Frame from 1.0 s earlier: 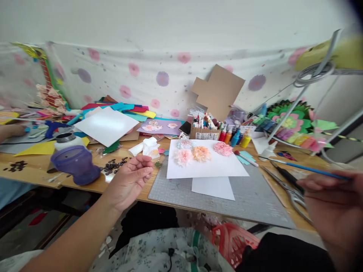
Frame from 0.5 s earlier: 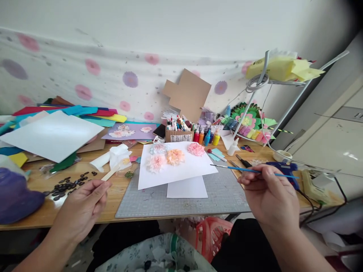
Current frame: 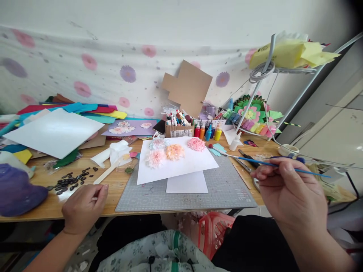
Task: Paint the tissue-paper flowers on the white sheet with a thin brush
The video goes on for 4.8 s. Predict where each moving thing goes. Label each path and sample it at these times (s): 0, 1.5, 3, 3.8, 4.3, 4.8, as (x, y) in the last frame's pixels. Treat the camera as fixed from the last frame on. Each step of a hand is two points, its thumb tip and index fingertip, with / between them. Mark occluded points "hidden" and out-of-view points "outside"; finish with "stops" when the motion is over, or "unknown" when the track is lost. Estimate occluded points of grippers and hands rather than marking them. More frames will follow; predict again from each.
thin blue paintbrush: (275, 165) (217, 158) (228, 157) (232, 152) (220, 157) (214, 157)
white sheet with tissue-paper flowers: (175, 159) (175, 159) (182, 155) stops
left hand: (106, 185)/(104, 191) (137, 158)/(136, 157) (159, 149)/(158, 148) (161, 147)/(159, 152) (162, 150)/(155, 156) (164, 150)/(159, 156)
right hand: (284, 164)/(276, 162) (215, 167)/(215, 166) (226, 162)/(223, 162) (228, 155)/(228, 155) (216, 163)/(214, 159) (212, 160)/(209, 160)

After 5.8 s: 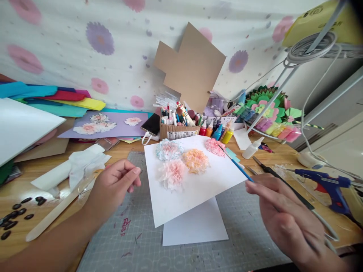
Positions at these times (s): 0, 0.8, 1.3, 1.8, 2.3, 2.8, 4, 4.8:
thin blue paintbrush: (264, 193) (224, 182) (222, 182) (220, 181) (218, 185) (217, 184) (221, 181) (212, 164)
left hand: (141, 169)/(137, 178) (152, 207)/(151, 215) (150, 211)/(149, 216) (148, 209)/(149, 216) (150, 210)/(150, 217) (150, 211)/(151, 217) (149, 205)/(149, 215) (148, 203)/(148, 213)
right hand: (276, 216)/(246, 186) (227, 187)/(224, 180) (222, 186)/(218, 179) (218, 186)/(216, 181) (216, 191)/(214, 187) (215, 189)/(213, 187) (218, 184)/(216, 181) (214, 165)/(207, 162)

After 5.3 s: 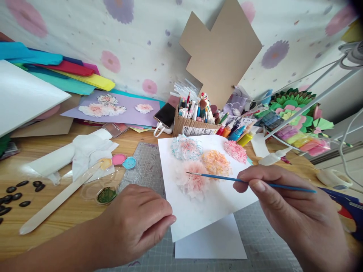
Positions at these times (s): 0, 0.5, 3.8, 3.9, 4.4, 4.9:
thin blue paintbrush: (251, 182) (255, 179) hidden (297, 198) (268, 192) (266, 191)

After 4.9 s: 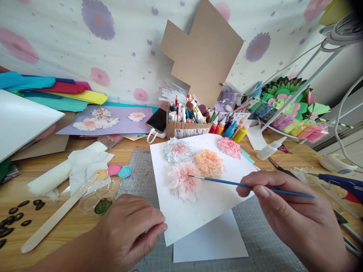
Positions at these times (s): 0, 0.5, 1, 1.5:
right hand: (255, 190)/(247, 182) (252, 193)/(238, 180) (247, 190)/(241, 184) (249, 189)/(242, 184)

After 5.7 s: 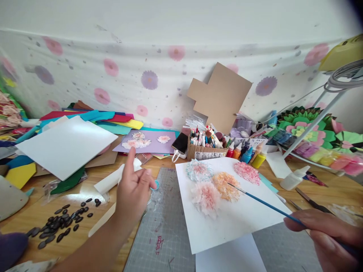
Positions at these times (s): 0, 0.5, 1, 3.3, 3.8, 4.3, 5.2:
thin blue paintbrush: hidden (295, 228) (277, 219) hidden (274, 217) stops
left hand: (152, 171)/(134, 151) (187, 205)/(174, 220) (195, 212)/(192, 224) (196, 213)/(191, 228) stops

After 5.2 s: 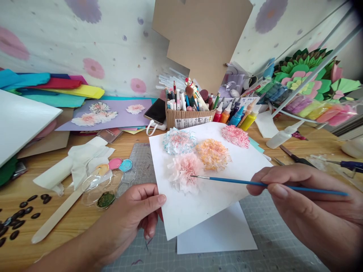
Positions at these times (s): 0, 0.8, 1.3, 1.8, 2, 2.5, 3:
right hand: (268, 190)/(262, 182) (270, 194)/(265, 186) (270, 191)/(268, 187) (273, 194)/(267, 188) (269, 194)/(264, 185) (265, 193)/(262, 187) unknown

